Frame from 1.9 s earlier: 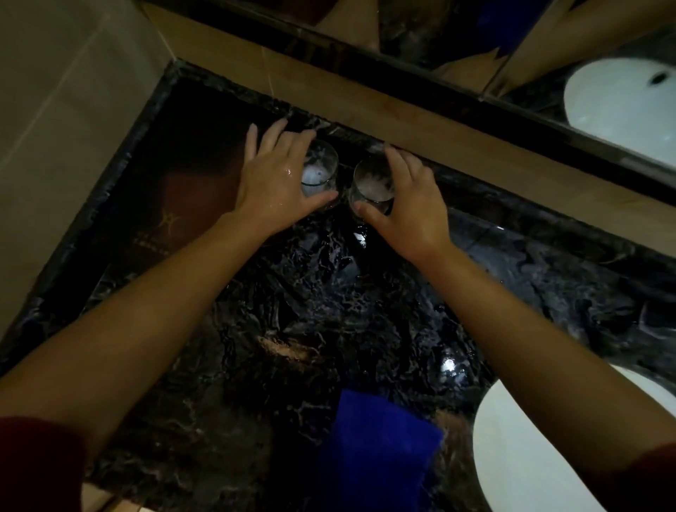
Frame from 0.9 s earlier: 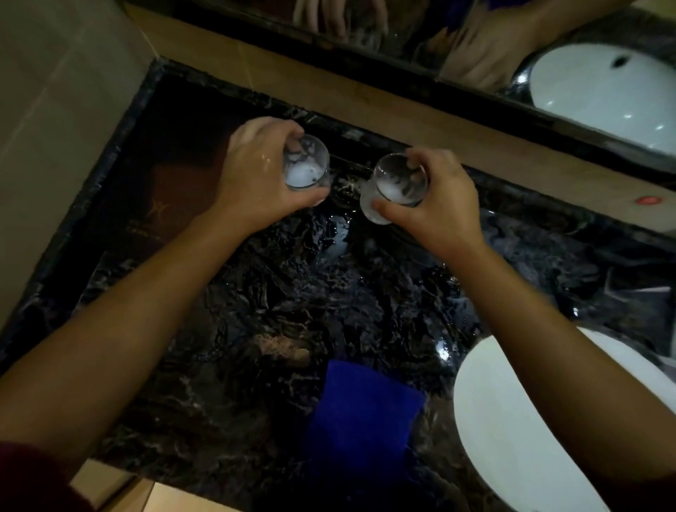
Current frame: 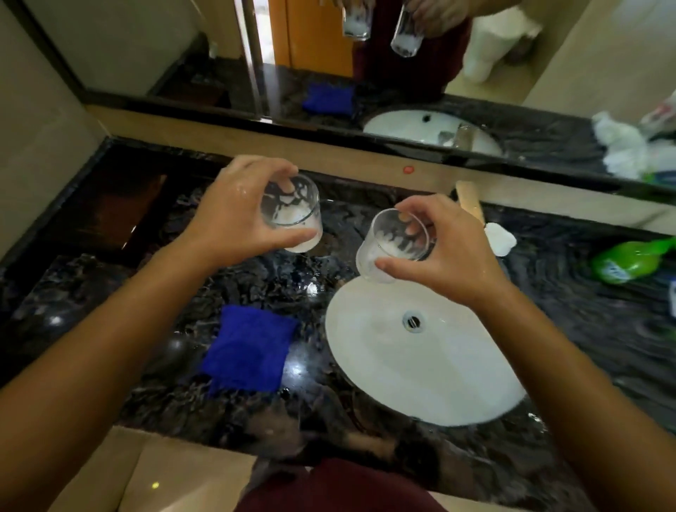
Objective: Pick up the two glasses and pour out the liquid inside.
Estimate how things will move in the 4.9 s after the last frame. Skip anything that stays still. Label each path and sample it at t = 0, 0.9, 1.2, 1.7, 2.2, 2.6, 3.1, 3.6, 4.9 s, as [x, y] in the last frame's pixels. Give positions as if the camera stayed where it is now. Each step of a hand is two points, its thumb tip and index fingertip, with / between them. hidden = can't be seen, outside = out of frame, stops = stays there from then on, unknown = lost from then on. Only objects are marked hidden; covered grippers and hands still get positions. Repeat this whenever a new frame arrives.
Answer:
clear drinking glass: [293, 211] [380, 394] [404, 424] [402, 452] [391, 449] stops
clear drinking glass: [393, 244] [545, 440] [564, 463] [528, 471] [485, 464] [477, 464] [474, 463] [477, 465] [497, 412]
left hand: [313, 233]/[295, 176] [403, 441]/[398, 347] [435, 466]/[413, 376] [430, 487]/[404, 418] [412, 486]/[394, 420] [408, 485]/[390, 419] [403, 482]/[384, 420] [440, 477]/[408, 410] [519, 437]/[478, 378]
right hand: [377, 261]/[396, 210] [522, 463]/[553, 392] [546, 493]/[554, 414] [512, 502]/[523, 435] [470, 489]/[484, 432] [463, 490]/[477, 436] [463, 490]/[476, 435] [506, 460]/[505, 417] [532, 451]/[538, 418]

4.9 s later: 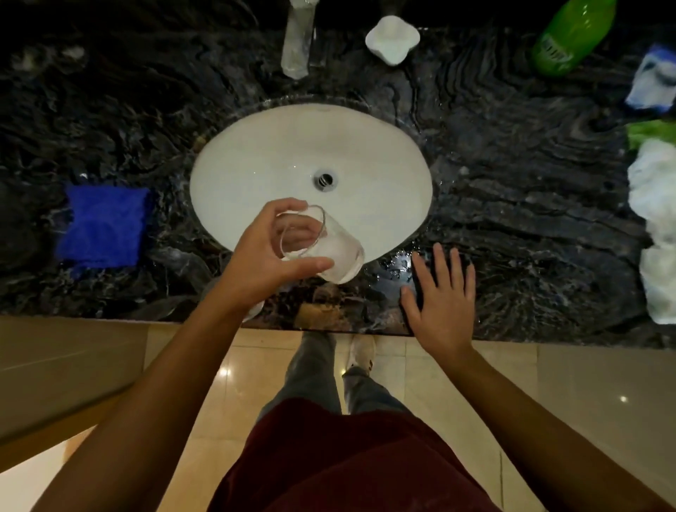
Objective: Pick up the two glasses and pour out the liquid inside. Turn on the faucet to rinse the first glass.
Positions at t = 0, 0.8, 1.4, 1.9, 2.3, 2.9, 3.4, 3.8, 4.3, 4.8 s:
clear drinking glass: [322, 245] [278, 147] [294, 120] [308, 123] [304, 137] [301, 141] [314, 150] [308, 153] [312, 150] [308, 146]
left hand: [329, 265]/[307, 212] [293, 153]/[277, 122] [313, 131]/[292, 100] [326, 135]/[300, 103] [320, 132]/[298, 113] [312, 128]/[298, 123] [301, 117]/[307, 135] [300, 112]/[300, 140] [301, 123]/[309, 124] [295, 123]/[297, 129]
right hand: [409, 285]/[423, 253] [346, 121]/[360, 80] [300, 11]/outside outside [342, 85]/[336, 78] [316, 122]/[302, 132] [318, 117]/[303, 129] [300, 118]/[299, 145] [316, 125]/[318, 140] [305, 116]/[306, 137]

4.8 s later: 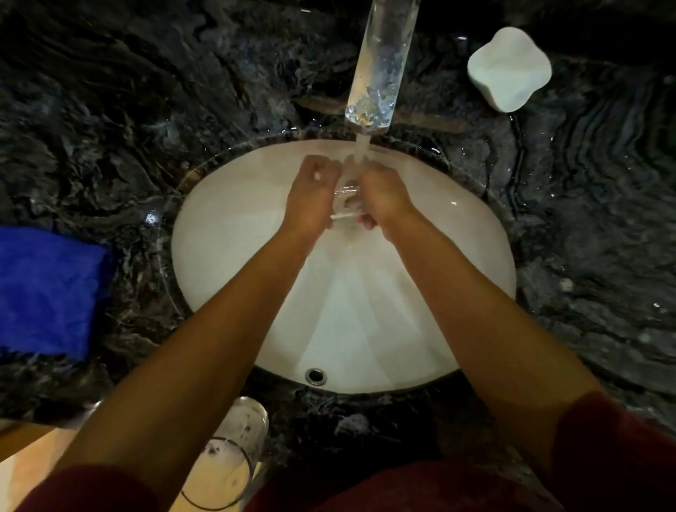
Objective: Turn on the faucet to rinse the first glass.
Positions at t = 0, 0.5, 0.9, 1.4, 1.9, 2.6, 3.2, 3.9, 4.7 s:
clear drinking glass: [348, 194] [345, 196] [338, 203] [340, 195] [340, 207] [338, 198] [343, 192] [349, 208] [346, 184]
left hand: [335, 164]/[335, 169] [334, 168]/[343, 169] [333, 183]/[345, 199] [351, 187]/[344, 174] [332, 181]/[341, 207] [324, 175]/[335, 198] [317, 169]/[335, 181] [352, 170]/[364, 196] [318, 163]/[336, 178]
right hand: [350, 154]/[344, 179] [366, 166]/[352, 184] [345, 182]/[343, 182] [357, 158]/[346, 177] [332, 167]/[327, 164] [338, 147]/[331, 164] [347, 161]/[332, 171] [352, 159]/[335, 171] [374, 183]/[373, 171]

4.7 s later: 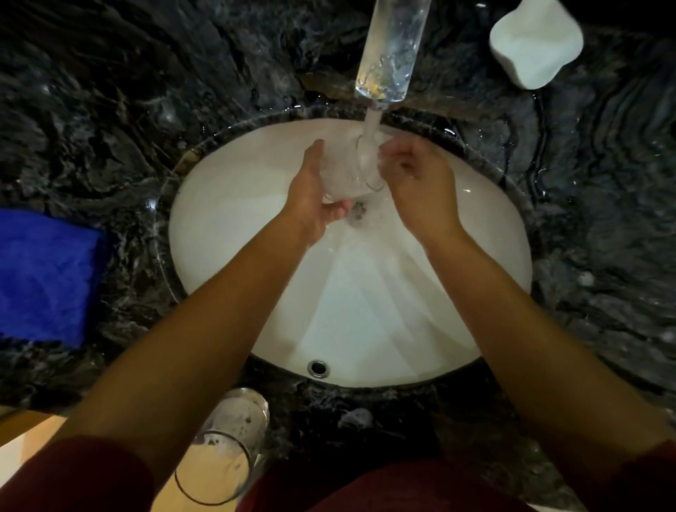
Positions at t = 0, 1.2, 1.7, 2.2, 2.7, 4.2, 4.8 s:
clear drinking glass: [353, 168] [347, 174] [349, 166] [352, 162] [351, 184] [355, 167] [355, 160]
left hand: [322, 145]/[342, 161] [325, 134]/[346, 161] [335, 137]/[353, 157] [337, 142]/[345, 140] [349, 152]/[358, 170] [368, 153]/[358, 144] [335, 127]/[351, 147]
right hand: [382, 166]/[382, 153] [359, 177]/[357, 174] [341, 152]/[358, 165] [349, 184]/[343, 187] [355, 158]/[360, 151] [338, 187]/[333, 196] [390, 165]/[391, 150]

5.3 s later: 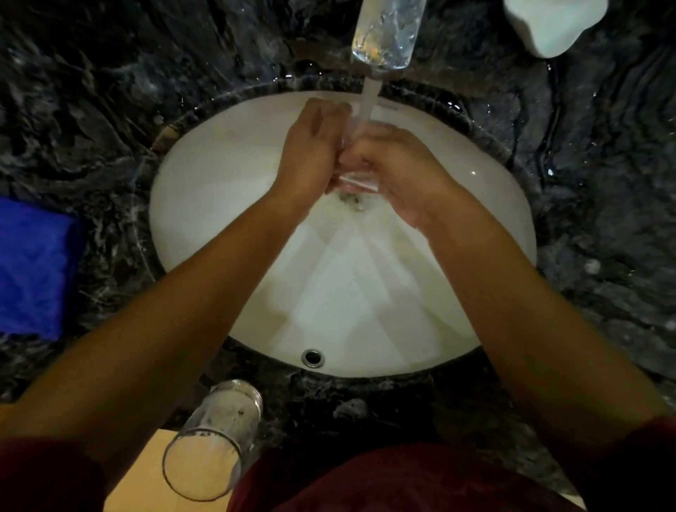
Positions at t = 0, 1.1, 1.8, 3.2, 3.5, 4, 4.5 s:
clear drinking glass: [357, 158] [353, 161] [360, 156] [345, 149] [358, 147] [369, 129] [355, 163]
left hand: [336, 111]/[346, 122] [352, 142]/[341, 129] [351, 125]/[345, 133] [355, 134]/[344, 124] [358, 133]/[364, 125] [334, 105]/[358, 121] [355, 113]/[366, 132]
right hand: [344, 164]/[332, 153] [348, 123]/[336, 137] [354, 128]/[345, 153] [369, 123]/[356, 138] [359, 137]/[344, 151] [377, 128]/[367, 136] [360, 116]/[334, 164]

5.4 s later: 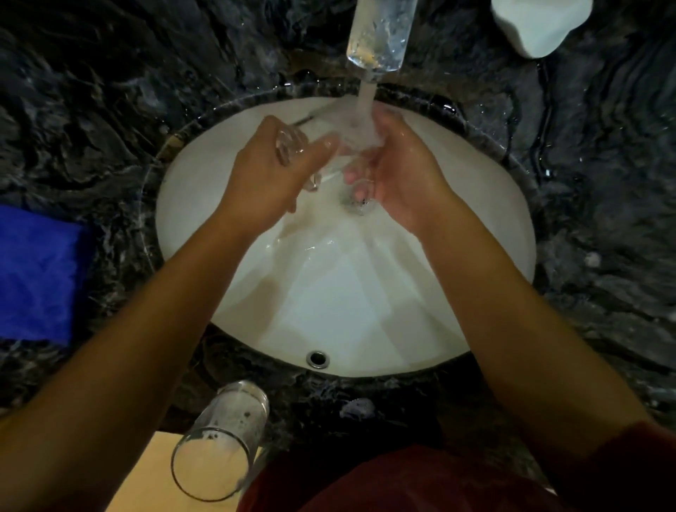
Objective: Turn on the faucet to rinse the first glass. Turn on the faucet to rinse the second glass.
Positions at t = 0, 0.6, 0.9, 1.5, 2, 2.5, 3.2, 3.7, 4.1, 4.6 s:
clear drinking glass: [325, 143] [310, 190] [265, 214] [159, 264] [20, 436] [29, 448] [55, 437] [67, 423] [80, 428] [45, 468]
left hand: [333, 133]/[308, 149] [307, 152]/[331, 181] [274, 193]/[285, 196] [204, 290]/[138, 230] [80, 431]/outside [79, 453]/outside [93, 449]/[24, 409] [116, 429]/[31, 402] [132, 429]/[39, 403] [92, 487]/[11, 434]
right hand: [371, 111]/[344, 129] [350, 153]/[370, 137] [417, 43]/outside [406, 62]/outside [251, 413]/[216, 368] [232, 494]/[176, 427] [232, 490]/[175, 425] [240, 489]/[175, 424] [239, 487]/[176, 421] [238, 487]/[173, 419]

